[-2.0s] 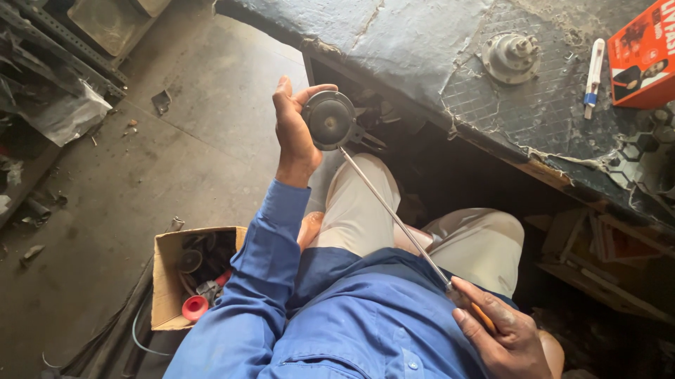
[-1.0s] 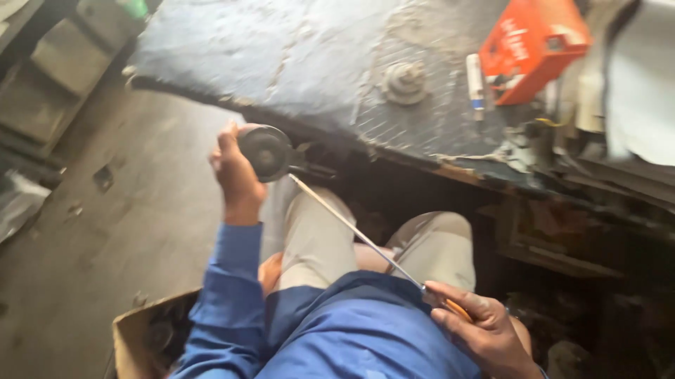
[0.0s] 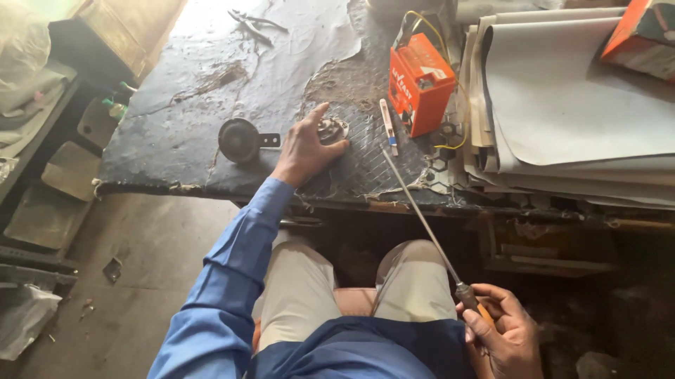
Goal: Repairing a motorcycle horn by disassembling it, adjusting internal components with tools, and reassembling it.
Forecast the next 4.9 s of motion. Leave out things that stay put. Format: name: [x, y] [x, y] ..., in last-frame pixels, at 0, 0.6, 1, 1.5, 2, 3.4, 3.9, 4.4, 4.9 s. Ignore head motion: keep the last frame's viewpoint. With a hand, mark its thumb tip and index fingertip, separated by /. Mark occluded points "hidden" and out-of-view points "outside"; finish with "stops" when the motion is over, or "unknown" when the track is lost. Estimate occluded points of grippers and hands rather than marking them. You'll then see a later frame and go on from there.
long screwdriver with orange handle: [443, 253] [417, 237] [419, 225] [394, 229] [396, 224] [401, 230] [405, 228] [402, 221] [407, 222]
left hand: [346, 146]/[326, 102] [304, 121]/[312, 103] [325, 126]/[320, 108] [331, 125]/[321, 116] [333, 125]/[325, 116] [344, 130]/[336, 120] stops
right hand: [472, 314]/[473, 290] [445, 292]/[449, 268] [438, 281]/[443, 255] [426, 291]/[430, 263] [427, 285]/[431, 257] [440, 276]/[417, 265] [440, 274]/[418, 268] [427, 273]/[435, 242] [442, 274]/[428, 259]

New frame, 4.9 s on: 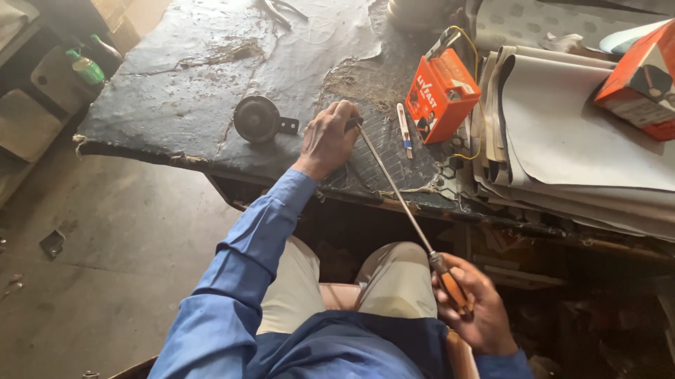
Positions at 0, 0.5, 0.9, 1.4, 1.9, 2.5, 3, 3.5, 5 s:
round horn with grey metal back: [351, 124] [346, 123] [347, 123] [341, 119] [335, 119] [334, 117] [333, 123] [343, 146] hidden
long screwdriver with orange handle: [413, 221] [408, 220] [407, 224] [416, 213] [442, 191] [436, 182] [438, 186] [456, 216] [485, 231]
left hand: [358, 127]/[354, 115] [356, 123]/[351, 115] [356, 124]/[352, 116] [355, 121]/[347, 111] [336, 103]/[340, 104] [333, 97]/[340, 96] [333, 107]/[342, 105] [342, 127]/[345, 127] unknown
right hand: [446, 272]/[430, 258] [436, 277]/[420, 264] [427, 281]/[418, 266] [457, 265]/[461, 245] [512, 223]/[501, 215] [498, 220]/[486, 214] [517, 225]/[503, 216] [524, 260]/[519, 258] [542, 286]/[532, 274]

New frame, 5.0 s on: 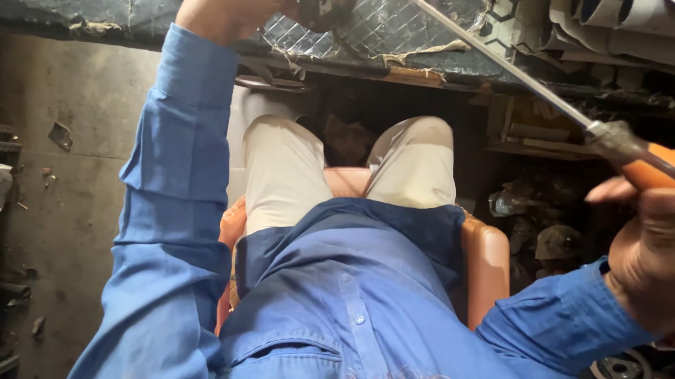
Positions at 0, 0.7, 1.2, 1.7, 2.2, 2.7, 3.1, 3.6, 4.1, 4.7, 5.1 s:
round horn with grey metal back: hidden hidden hidden [324, 3] [329, 8] [328, 13] outside outside outside outside outside
long screwdriver with orange handle: [559, 103] [552, 96] [556, 92] [550, 92] [539, 96] [522, 101] [498, 83] [509, 70] [513, 71] [441, 4] outside
right hand: [648, 182]/[628, 162] [664, 170]/[638, 152] [658, 182]/[641, 156] outside/[632, 154] [665, 179]/[654, 153] outside/[663, 141] [630, 138]/[622, 123] [641, 121]/[652, 106] [637, 106]/[637, 100] [491, 58]/[514, 41] outside

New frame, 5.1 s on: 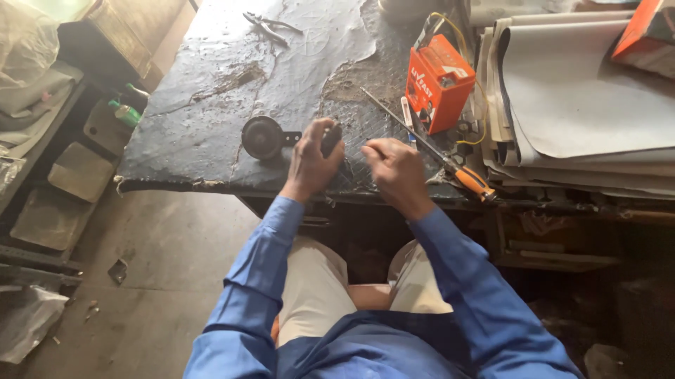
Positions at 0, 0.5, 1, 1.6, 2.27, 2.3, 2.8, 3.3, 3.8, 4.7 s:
long screwdriver with orange handle: [432, 149] [432, 149] [432, 149] [432, 149] [433, 148] [434, 147] [456, 219] [416, 226] [423, 227] [432, 226]
left hand: [341, 142]/[331, 123] [338, 146]/[332, 124] [338, 147]/[327, 118] [339, 141]/[322, 109] [338, 146]/[326, 126] [340, 146]/[327, 126] [335, 138]/[330, 123] stops
right hand: [366, 146]/[368, 146] [341, 130]/[341, 133] [342, 127]/[341, 133] [343, 135]/[342, 138] [453, 180]/[464, 168] [453, 181]/[463, 171] [478, 261]/[477, 241] [445, 281]/[446, 254] [450, 279]/[452, 252] [458, 279]/[461, 251]

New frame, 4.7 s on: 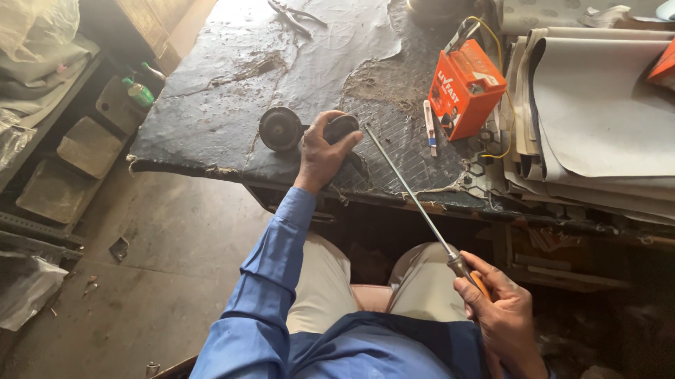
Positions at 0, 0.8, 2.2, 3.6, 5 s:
round horn with grey metal back: [341, 131] [343, 132] [345, 140] [355, 139] [353, 134]
long screwdriver with orange handle: [436, 230] [424, 230] [418, 238] [421, 237] [427, 228]
left hand: [360, 135]/[346, 117] [358, 131]/[350, 121] [359, 138]/[357, 128] [366, 137]/[361, 131] [366, 134]/[360, 125]
right hand: [458, 284]/[464, 257] [450, 287]/[454, 260] [457, 289]/[435, 271] [454, 285]/[433, 273] [453, 278]/[456, 248]

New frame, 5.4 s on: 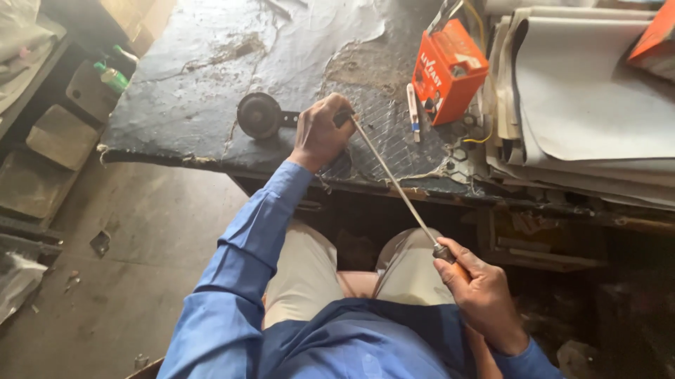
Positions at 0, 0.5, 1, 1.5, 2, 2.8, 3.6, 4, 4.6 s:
long screwdriver with orange handle: [416, 214] [424, 215] [426, 216] [423, 215] [426, 214] [422, 208] [441, 143] [391, 87] hidden
left hand: [357, 117]/[348, 108] [354, 118]/[347, 110] [354, 118]/[347, 110] [358, 117]/[348, 110] [355, 121]/[349, 111] [348, 115]/[340, 105] [340, 97]/[345, 86] [346, 132]/[338, 78] [353, 130]/[341, 82]
right hand: [440, 266]/[439, 244] [439, 253]/[445, 230] [455, 262]/[463, 230] [469, 257]/[452, 238] [447, 263]/[449, 238] [443, 252]/[454, 227] [446, 182]/[461, 159] [391, 104]/[405, 85] [286, 14]/outside

